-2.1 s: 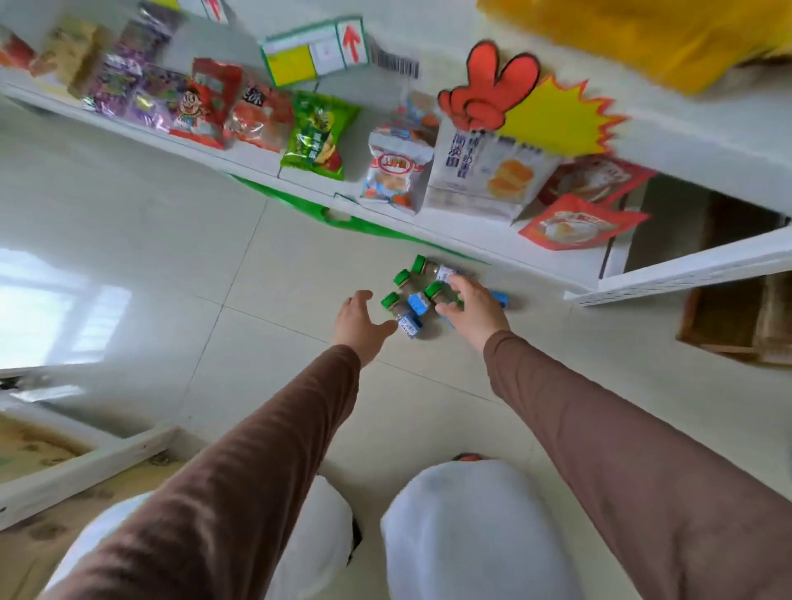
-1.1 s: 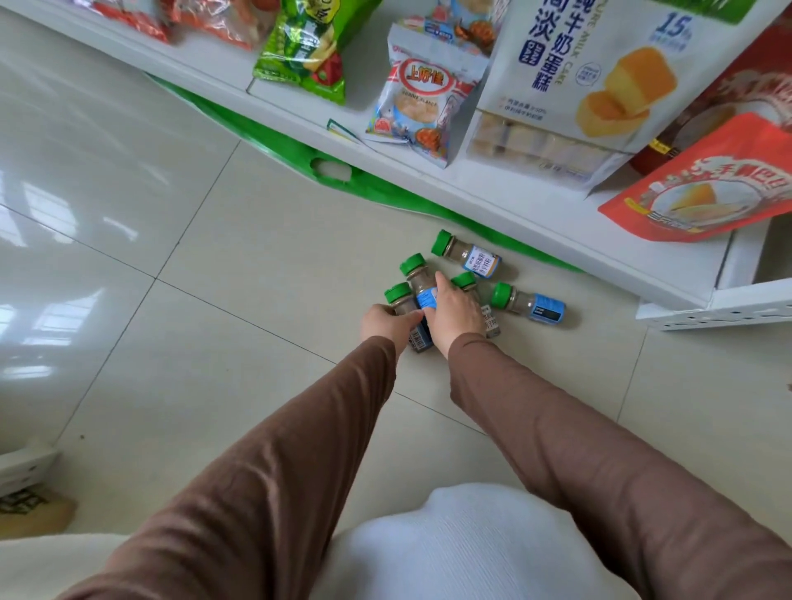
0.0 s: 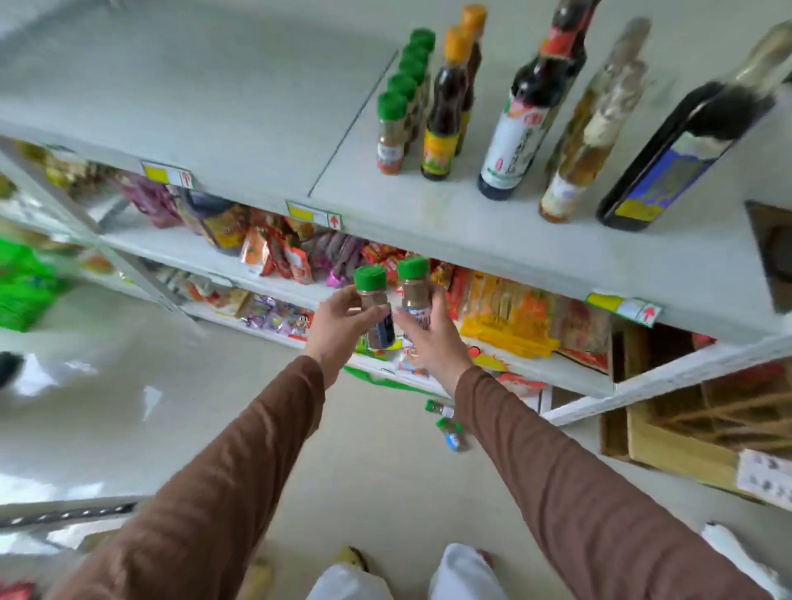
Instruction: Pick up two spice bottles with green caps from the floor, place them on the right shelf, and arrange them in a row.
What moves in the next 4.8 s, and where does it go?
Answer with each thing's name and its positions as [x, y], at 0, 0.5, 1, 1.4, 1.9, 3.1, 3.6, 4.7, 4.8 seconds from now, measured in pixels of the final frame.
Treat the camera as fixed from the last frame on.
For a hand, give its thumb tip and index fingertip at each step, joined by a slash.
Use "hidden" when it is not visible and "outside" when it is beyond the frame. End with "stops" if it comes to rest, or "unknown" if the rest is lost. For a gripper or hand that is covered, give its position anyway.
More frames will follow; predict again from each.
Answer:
green-capped spice bottle with dark blue label: [375, 307] [341, 148] [337, 78] [370, 57] [392, 41] [394, 31] stops
green-capped spice bottle with blue and white label: [416, 294] [383, 160] [340, 122] [351, 91] [370, 79] [385, 67] stops
left hand: [384, 313]/[381, 300] [351, 153]/[349, 138] [339, 107]/[343, 88] [368, 79]/[373, 67] [392, 68]/[397, 50] [364, 82]/[378, 82] [349, 91]/[359, 84] [390, 341]/[381, 303] [400, 369]/[390, 332]
right hand: [398, 310]/[408, 292] [370, 165]/[379, 153] [325, 135]/[338, 122] [338, 101]/[353, 91] [358, 88]/[380, 69] [371, 96]/[395, 86] [353, 116]/[370, 100] [439, 338]/[441, 302] [450, 367]/[450, 334]

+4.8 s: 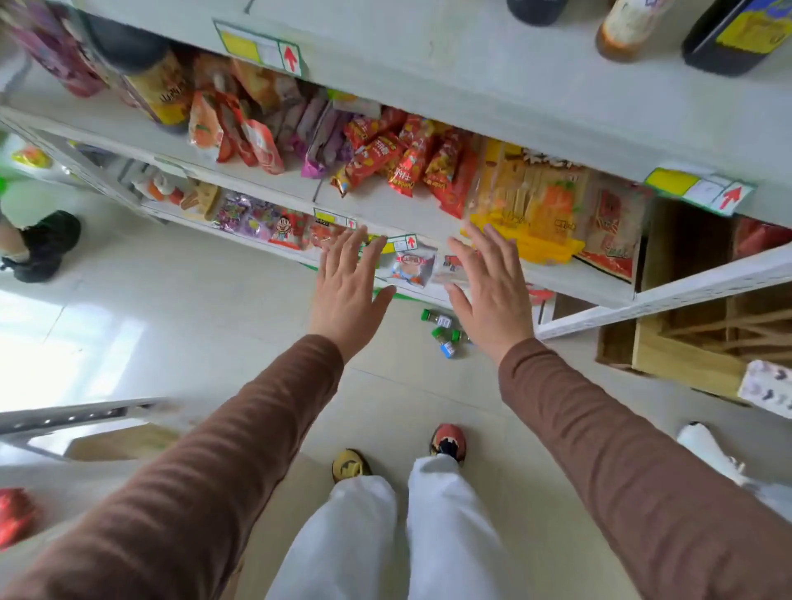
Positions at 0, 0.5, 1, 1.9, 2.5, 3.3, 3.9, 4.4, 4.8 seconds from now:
green-capped spice bottle with blue and white label: [444, 343] [444, 343] [444, 343] [432, 347] [351, 243] outside outside outside outside
green-capped spice bottle with dark blue label: [460, 336] [460, 336] [467, 344] [460, 344] [422, 233] outside outside outside outside
left hand: [391, 283]/[379, 236] [431, 366]/[418, 340] [446, 356]/[431, 348] [439, 352]/[429, 345] [367, 264]/[353, 242] outside outside outside outside
right hand: [452, 280]/[454, 239] [482, 359]/[485, 337] [472, 349]/[472, 333] [457, 356]/[466, 342] [404, 259]/[423, 241] outside outside outside outside

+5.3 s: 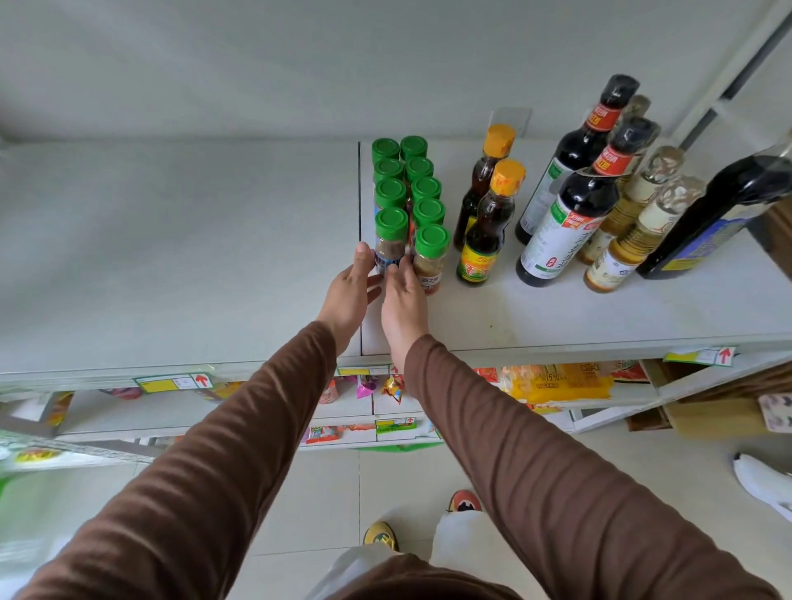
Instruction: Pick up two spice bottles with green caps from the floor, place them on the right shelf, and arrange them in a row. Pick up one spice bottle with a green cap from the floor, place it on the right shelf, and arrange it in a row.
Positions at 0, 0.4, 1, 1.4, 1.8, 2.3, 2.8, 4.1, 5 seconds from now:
green-capped spice bottle with white label: [483, 453] [483, 453] [483, 453] [483, 453] [483, 453] [483, 453] [482, 455] [533, 416] [386, 275]
left hand: [364, 246]/[386, 251] [365, 238]/[387, 246] [415, 337]/[397, 315] [516, 448]/[487, 415] [527, 507]/[504, 477] [501, 507]/[482, 491] [479, 486]/[464, 475] [530, 444]/[502, 416] [393, 282]/[383, 269]
right hand: [390, 267]/[399, 255] [390, 262]/[401, 250] [445, 346]/[439, 313] [562, 425]/[541, 392] [571, 475]/[555, 449] [533, 478]/[521, 461] [490, 461]/[484, 445] [525, 452]/[531, 413] [401, 322]/[404, 287]

